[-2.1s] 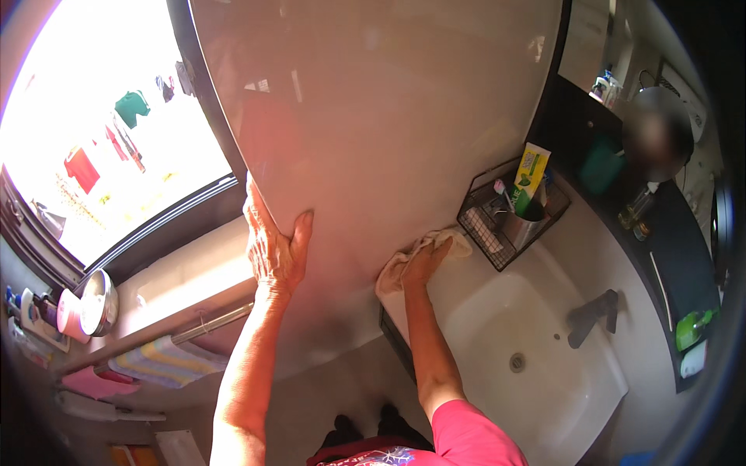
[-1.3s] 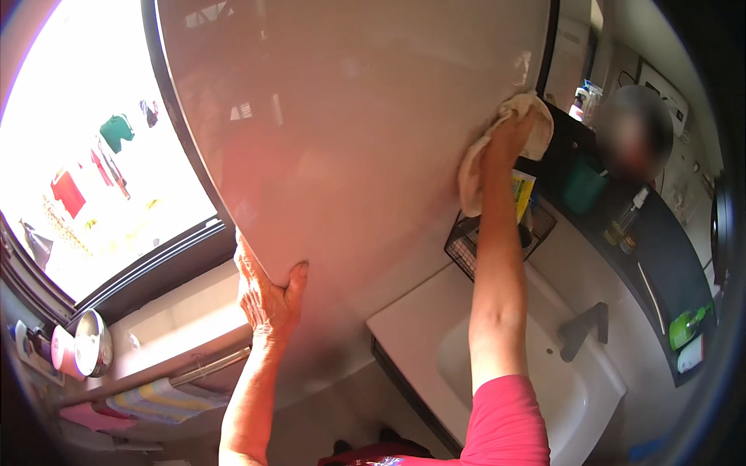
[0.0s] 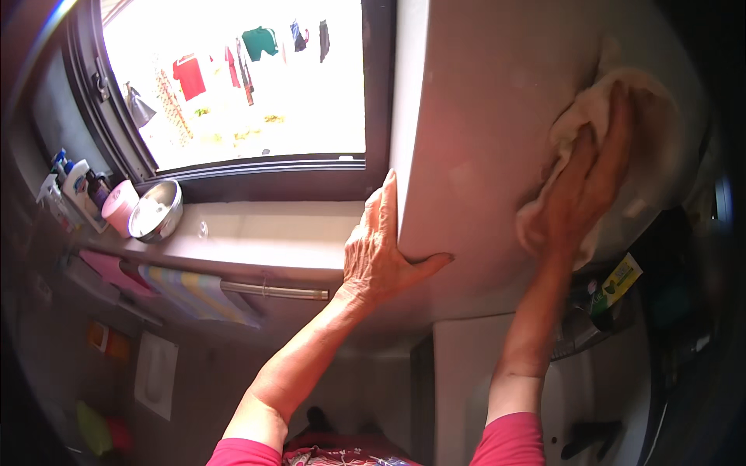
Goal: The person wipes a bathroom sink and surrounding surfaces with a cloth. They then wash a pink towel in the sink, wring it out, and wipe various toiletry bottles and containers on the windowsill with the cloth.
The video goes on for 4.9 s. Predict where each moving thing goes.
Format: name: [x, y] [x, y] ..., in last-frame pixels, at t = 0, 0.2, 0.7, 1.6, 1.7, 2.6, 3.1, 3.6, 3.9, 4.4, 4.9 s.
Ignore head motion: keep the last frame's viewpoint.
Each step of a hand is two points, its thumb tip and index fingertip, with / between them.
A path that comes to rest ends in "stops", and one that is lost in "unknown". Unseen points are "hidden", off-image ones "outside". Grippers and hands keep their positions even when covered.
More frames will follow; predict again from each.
beige cloth: [594, 146] [530, 129] [411, 209] [294, 236] [298, 238] [423, 311] [380, 298] [403, 301] [366, 306] [312, 313] [379, 339]
left hand: [443, 258]/[391, 175] [440, 258]/[390, 175] [290, 239]/[281, 215] [226, 224]/[226, 180] [226, 223]/[228, 183] [251, 233]/[247, 202] stops
right hand: [544, 149]/[547, 104] [477, 168]/[476, 130] [390, 206]/[380, 185] [240, 240]/[244, 237] [239, 240]/[246, 236] [444, 301]/[455, 296] [360, 303]/[377, 297] [411, 289]/[429, 281] [364, 297]/[380, 295] [312, 303]/[315, 295] [408, 326]/[417, 323]

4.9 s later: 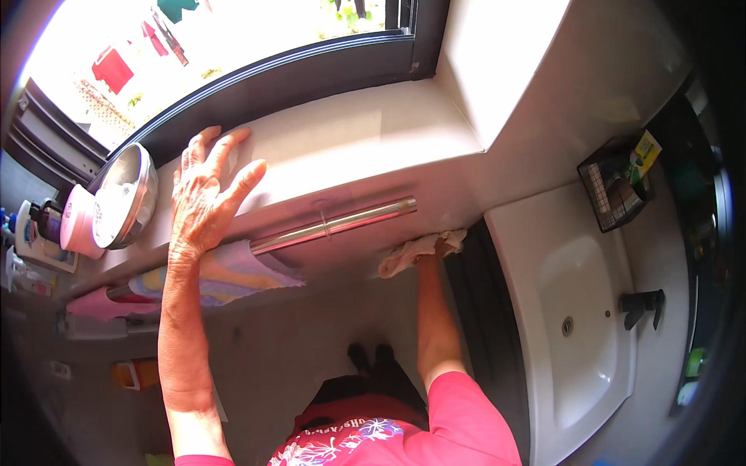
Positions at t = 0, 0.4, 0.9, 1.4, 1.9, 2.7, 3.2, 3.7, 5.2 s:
beige cloth: [417, 249] [412, 239] [421, 226] [369, 258] [325, 237] [355, 271] [419, 223] [359, 227] [373, 241]
left hand: [264, 169]/[243, 135] [256, 167]/[238, 136] [257, 178]/[242, 138] [245, 249]/[216, 185] [252, 250]/[223, 182] [243, 261]/[214, 189] [251, 255]/[224, 186] [249, 243]/[226, 184] [243, 353]/[235, 323]
right hand: [444, 227]/[451, 221] [420, 228]/[433, 215] [407, 221]/[416, 216] [379, 247]/[384, 239] [305, 233]/[313, 220] [381, 257]/[371, 252] [379, 229]/[392, 220] [346, 231]/[358, 223] [357, 243]/[364, 241]

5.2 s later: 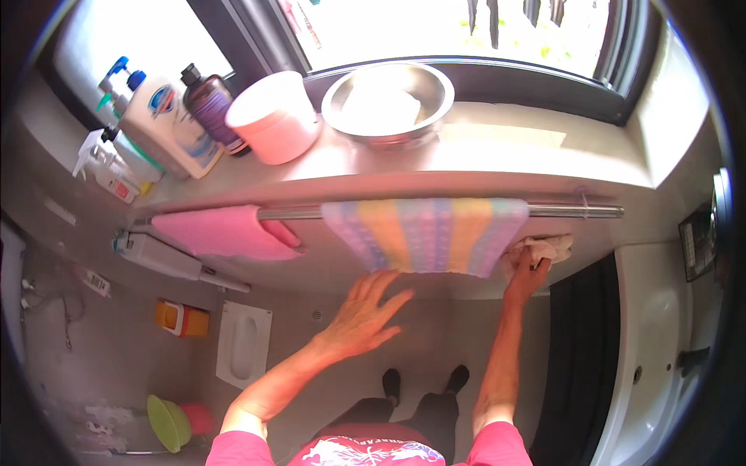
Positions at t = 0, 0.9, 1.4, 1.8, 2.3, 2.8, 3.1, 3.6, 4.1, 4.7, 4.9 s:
beige cloth: [539, 249] [329, 269] [339, 254] [346, 253] [386, 236] [377, 230] [363, 239] [357, 266] [403, 241] [325, 270] [313, 270]
pastel striped towel: [424, 235] [424, 235] [427, 233] [489, 243] [487, 231] [487, 229] [485, 236] [491, 235] stops
left hand: [398, 329]/[412, 293] [323, 279]/[337, 276] [352, 256]/[341, 249] [362, 256]/[346, 247] [413, 247]/[398, 225] [403, 229]/[379, 216] [372, 240]/[350, 232] [348, 263]/[355, 263] [414, 246]/[391, 234] [326, 263]/[310, 259] [305, 263]/[298, 266]
right hand: [526, 248]/[530, 248] [329, 291]/[325, 280] [504, 226]/[517, 226] [581, 213]/[579, 212] [550, 225]/[557, 200] [555, 219]/[560, 196] [559, 219]/[565, 195] [560, 214]/[568, 194] [557, 212]/[566, 192] [564, 216]/[579, 197] [566, 213]/[580, 196]

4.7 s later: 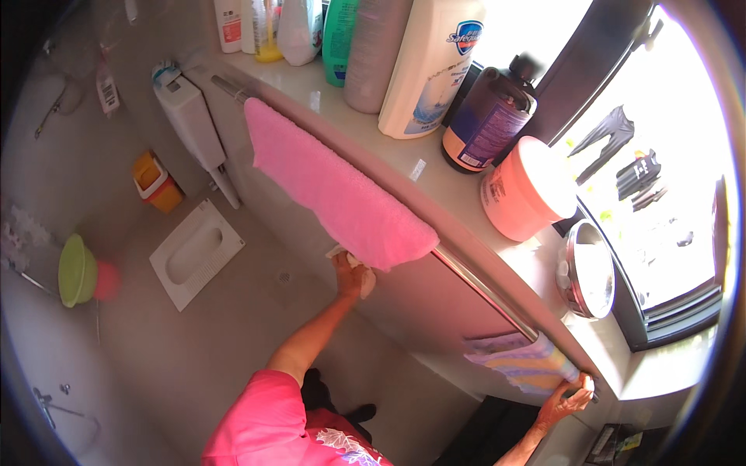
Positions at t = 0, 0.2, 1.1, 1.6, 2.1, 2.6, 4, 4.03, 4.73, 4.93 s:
beige cloth: [356, 270] [339, 257] [455, 314] [468, 311] [401, 273] [461, 311] [526, 451] [527, 448] [571, 430] [571, 430]
pink towel: [338, 192] [338, 192] [338, 192] [338, 192] [338, 192] [327, 203] [407, 437] [411, 439] outside outside
left hand: [361, 265]/[349, 250] [338, 247]/[326, 242] [456, 317]/[447, 301] [462, 318]/[471, 307] [286, 182]/[271, 172] [275, 162]/[274, 152] [389, 426]/[382, 421] [391, 427]/[384, 422] outside/[452, 446] outside/[498, 464]
right hand: [570, 379]/[585, 375] [572, 378]/[586, 375] [503, 417]/[514, 407] [453, 339]/[481, 318] [408, 280]/[413, 265] [453, 312]/[474, 313] [541, 454]/[550, 457] [542, 449]/[553, 451] [507, 454]/[525, 439] outside

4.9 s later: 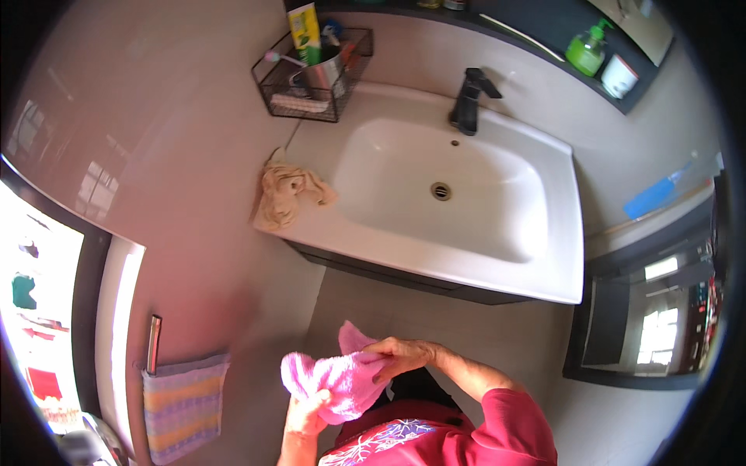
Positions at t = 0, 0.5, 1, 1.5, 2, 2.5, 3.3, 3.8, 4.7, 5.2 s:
pink towel: [338, 379] [449, 208] [463, 189] [447, 201] [437, 198] [434, 187] [443, 187] [443, 186] [450, 181] [446, 191]
black faucet handle: [483, 82] [483, 82] [483, 82] [484, 74] [494, 68] stops
left hand: [329, 394]/[325, 361] [357, 163]/[369, 158] [422, 166]/[419, 161] [420, 195]/[409, 180] [409, 187]/[401, 171] [403, 176]/[406, 181] [409, 170]/[423, 168] [431, 166]/[432, 172] [439, 166]/[450, 172] [437, 174]/[442, 176]
right hand: [376, 379]/[354, 358] [544, 208]/[540, 197] [506, 160]/[506, 155] [505, 85]/[500, 94] [452, 192]/[453, 179] [455, 172]/[455, 165] [419, 161]/[424, 156] [441, 164]/[447, 148] [453, 145]/[452, 152] [443, 163]/[443, 167]

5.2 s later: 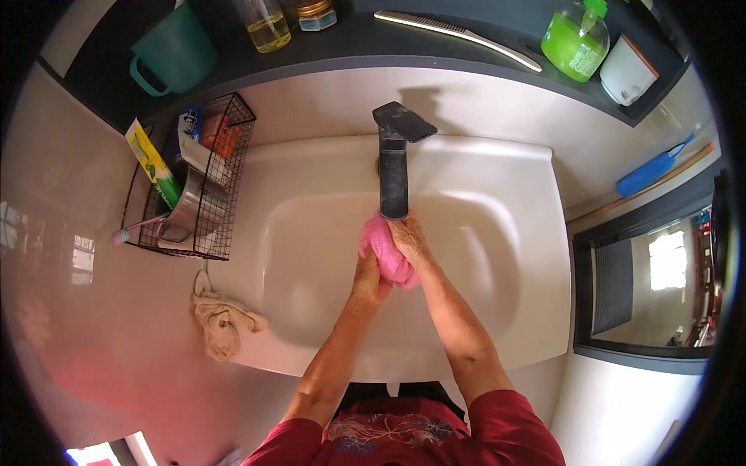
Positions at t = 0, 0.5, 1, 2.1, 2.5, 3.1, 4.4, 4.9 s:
pink towel: [388, 252] [365, 250] [363, 262] [383, 251] [362, 271] [356, 249] [372, 248] [361, 254]
left hand: [372, 239]/[381, 233] [366, 241]/[372, 231] [346, 242]/[369, 242] [354, 241]/[369, 236] [357, 244]/[371, 237] [356, 249]/[365, 233] [359, 251]/[354, 250] [338, 248]/[357, 241]
right hand: [377, 220]/[381, 218] [367, 234]/[375, 219] [365, 263]/[365, 246] [387, 237]/[387, 223] [351, 247]/[362, 241] [345, 266]/[345, 251] [397, 250]/[400, 234] [330, 264]/[340, 261]

